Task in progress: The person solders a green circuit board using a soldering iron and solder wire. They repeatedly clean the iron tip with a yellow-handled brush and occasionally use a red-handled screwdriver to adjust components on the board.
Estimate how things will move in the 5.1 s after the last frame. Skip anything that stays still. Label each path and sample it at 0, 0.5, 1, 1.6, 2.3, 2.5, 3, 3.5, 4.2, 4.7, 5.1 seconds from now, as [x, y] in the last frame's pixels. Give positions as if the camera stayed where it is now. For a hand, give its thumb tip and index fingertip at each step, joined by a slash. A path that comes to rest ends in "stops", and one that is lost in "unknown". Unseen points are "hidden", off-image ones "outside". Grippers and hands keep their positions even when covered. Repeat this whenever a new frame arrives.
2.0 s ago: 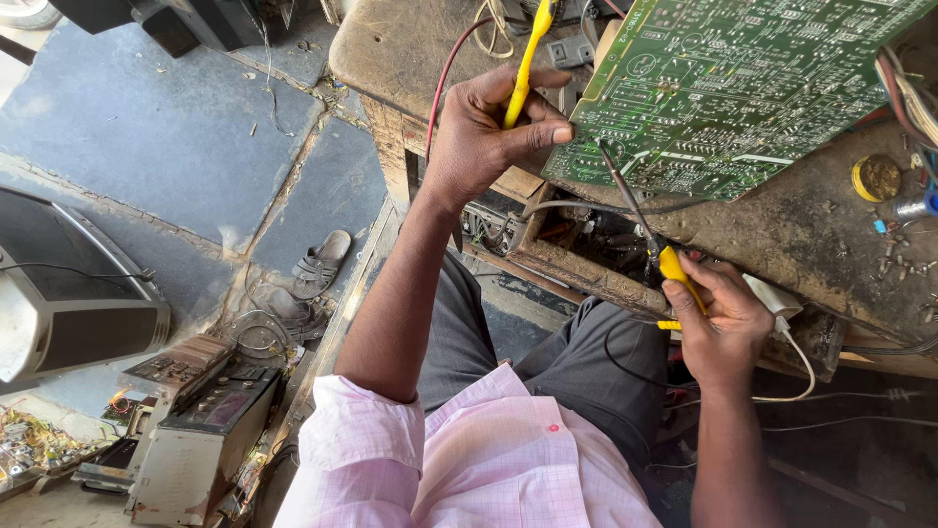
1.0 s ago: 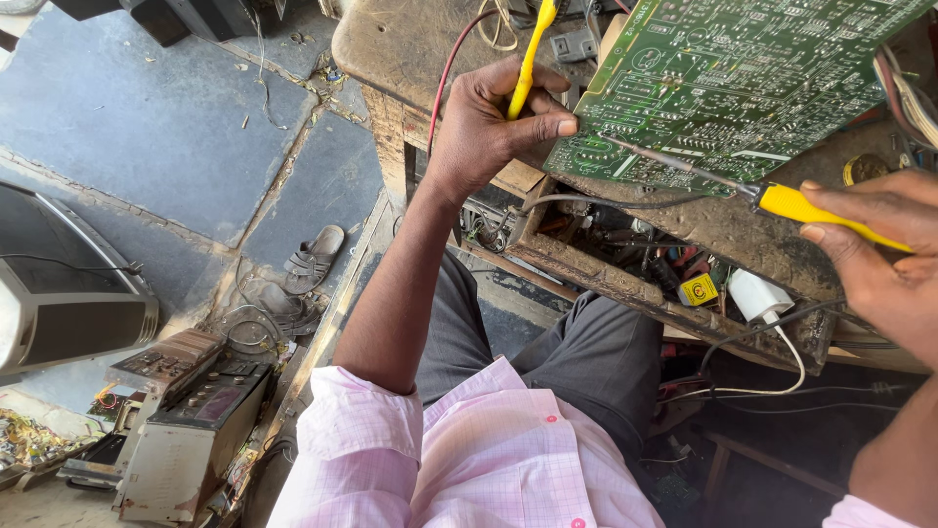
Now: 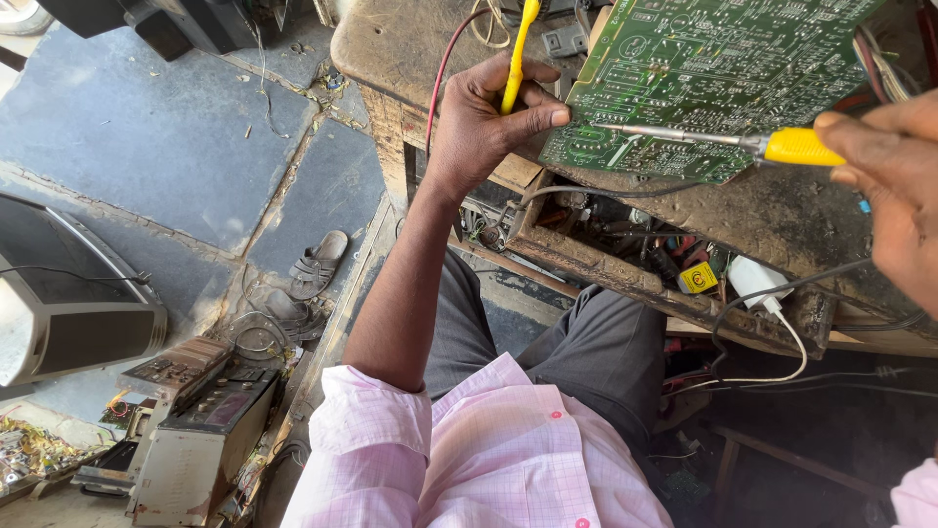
yellow-handled soldering iron: [771, 145] [767, 98] [764, 90] [764, 150] [742, 186] [739, 190] [750, 206] [766, 255] [668, 240] [656, 239] [648, 244]
yellow toothbrush: [519, 51] [518, 50] [515, 51] [516, 48] [533, 133] [554, 136] [555, 158] [542, 137] [531, 57] stops
left hand: [562, 116]/[555, 74] [563, 116]/[555, 73] [563, 118]/[554, 78] [561, 116]/[552, 76] [513, 170]/[513, 113] [518, 182]/[550, 134] [511, 198]/[548, 142] [512, 197]/[541, 132] [554, 111]/[551, 58] stops
right hand: [852, 160]/[832, 143] [845, 105]/[837, 91] [834, 82]/[822, 69] [831, 166]/[822, 140] [795, 214]/[786, 178] [782, 219]/[783, 181] [808, 234]/[808, 207] [789, 295]/[806, 271] [676, 268]/[698, 247] [663, 268]/[684, 244] [654, 269]/[668, 245]

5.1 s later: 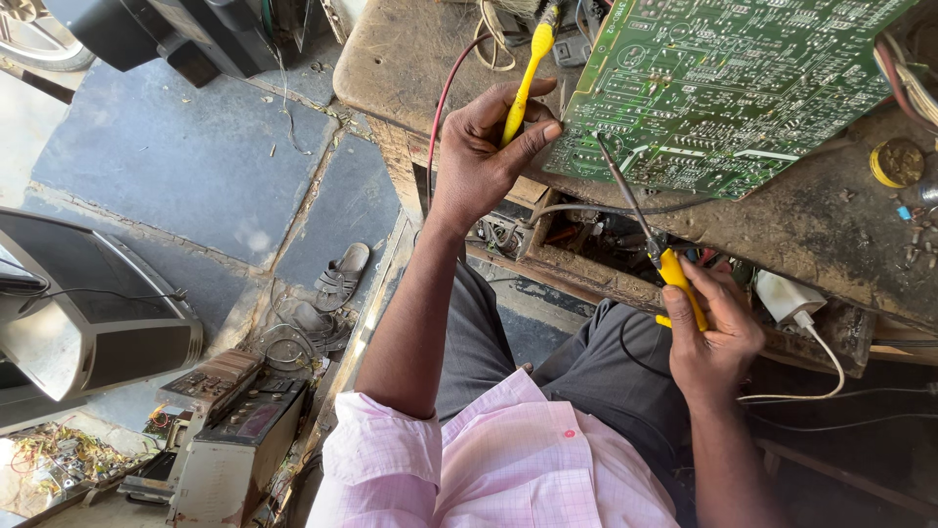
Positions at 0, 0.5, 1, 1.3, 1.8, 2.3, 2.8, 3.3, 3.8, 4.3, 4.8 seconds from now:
yellow toothbrush: [528, 81] [526, 80] [527, 77] [523, 78] [519, 82] [520, 82] [521, 81] [517, 83] [513, 85] [506, 92] [557, 156]
left hand: [556, 134]/[550, 84] [556, 133]/[551, 84] [559, 134]/[554, 95] [559, 136]/[551, 99] [559, 143]/[549, 114] [564, 141]/[549, 121] [563, 139]/[547, 126] [559, 139]/[547, 120] [553, 135]/[546, 116] [508, 126]/[510, 86] [529, 191]/[558, 151]

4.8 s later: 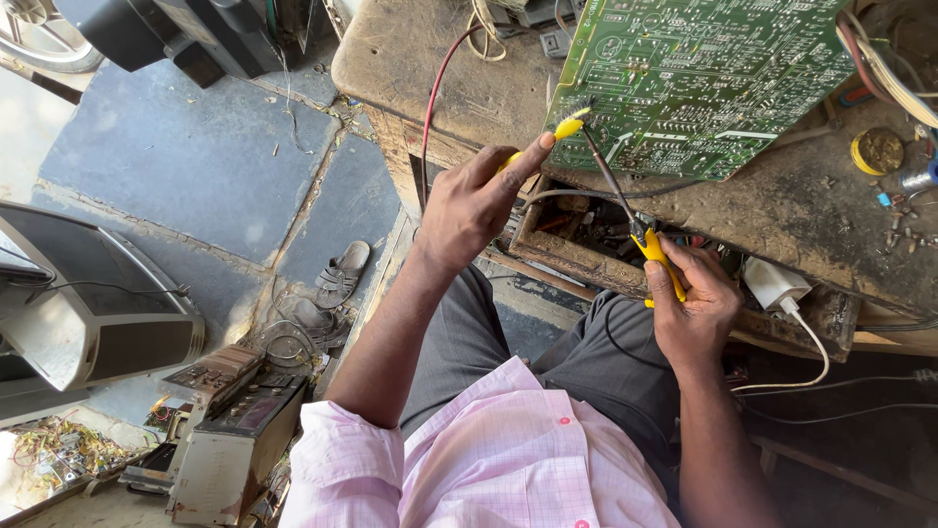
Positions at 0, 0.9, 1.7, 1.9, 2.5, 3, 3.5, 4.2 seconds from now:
yellow-handled soldering iron: [648, 241] [695, 251] [686, 257] [678, 258] stops
yellow toothbrush: [545, 142] [545, 197] [528, 79] [524, 75] [523, 77] [532, 89] stops
left hand: [520, 178]/[545, 135] [496, 213]/[550, 178] [557, 127]/[549, 87] [552, 126]/[547, 88] [552, 128]/[547, 89] [554, 130]/[548, 106] stops
right hand: [651, 261]/[660, 237] [698, 275]/[714, 257] [691, 283]/[706, 258] [687, 284]/[703, 261] [679, 278]/[697, 256] [684, 280]/[700, 257] stops

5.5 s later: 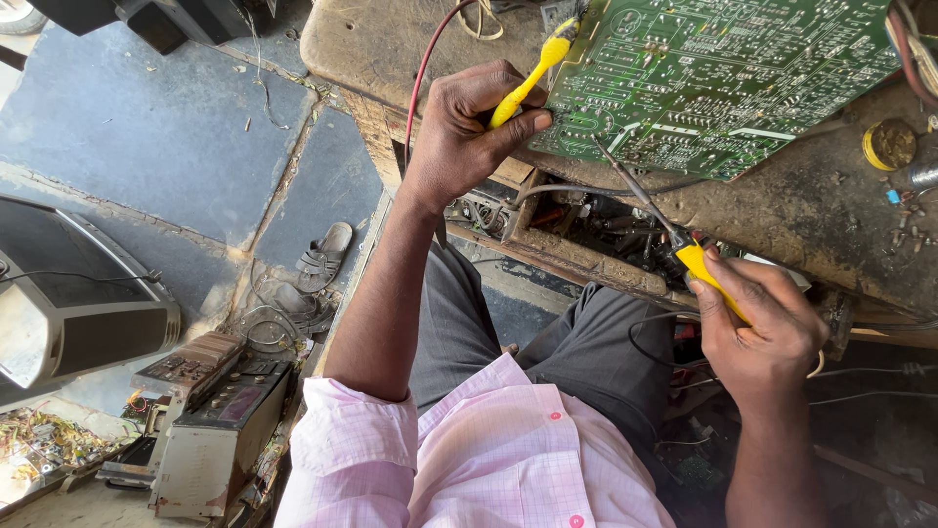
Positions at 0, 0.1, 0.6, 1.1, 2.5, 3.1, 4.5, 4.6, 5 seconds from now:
right hand: [699, 280]/[712, 251] [703, 279]/[713, 256] [703, 279]/[719, 255] [712, 264]/[720, 241] [706, 262]/[715, 232] [706, 258]/[717, 236] [699, 266]/[713, 248] stops

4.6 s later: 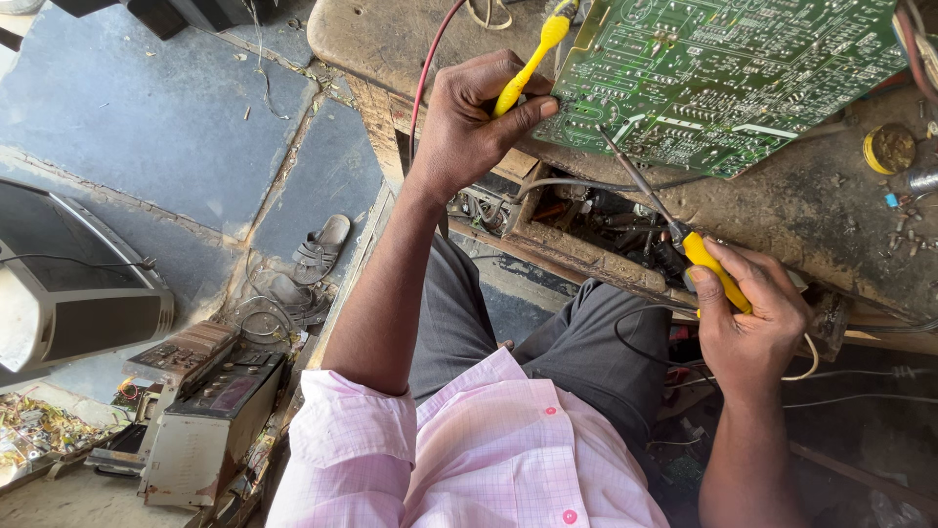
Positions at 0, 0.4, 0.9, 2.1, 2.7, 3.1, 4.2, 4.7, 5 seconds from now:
yellow-handled soldering iron: [689, 241] [686, 241] [688, 243] [693, 252] [702, 249] [713, 234] [699, 227] [703, 222] [708, 219]
right hand: [697, 265]/[710, 246] [693, 265]/[709, 247] [695, 268]/[712, 251] [716, 287]/[723, 257] [723, 282]/[731, 248] [738, 262]/[743, 231] [710, 248]/[718, 229] [716, 244]/[728, 223] [720, 242]/[732, 221]

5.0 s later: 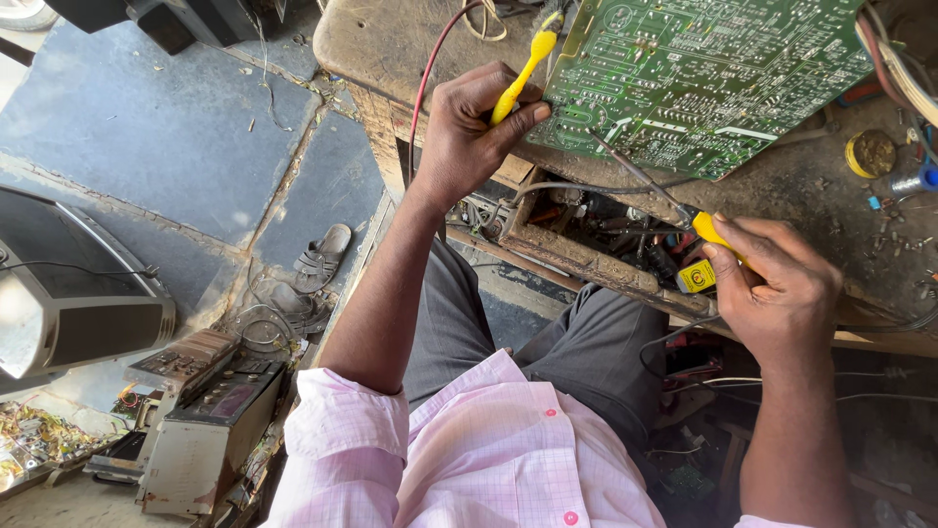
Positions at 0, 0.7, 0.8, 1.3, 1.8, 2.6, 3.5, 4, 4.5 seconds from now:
yellow-handled soldering iron: [698, 221] [694, 221] [694, 220] [692, 222] [765, 246] [743, 336] outside outside outside
yellow toothbrush: [523, 75] [538, 142] [542, 140] [547, 146] [565, 146] [456, 113] [438, 13] [474, 47] [466, 45]
left hand: [549, 113]/[539, 100] [526, 173]/[526, 113] [518, 175]/[538, 124] [512, 188]/[548, 141] [528, 195]/[571, 128] [483, 148]/[468, 105] [474, 35]/[472, 42] [504, 76]/[497, 74] [501, 76]/[492, 74]
right hand: [710, 243]/[720, 222] [707, 243]/[715, 219] [707, 243]/[716, 220] [704, 242]/[712, 220] [764, 266]/[783, 257] [765, 366]/[767, 334] outside outside outside

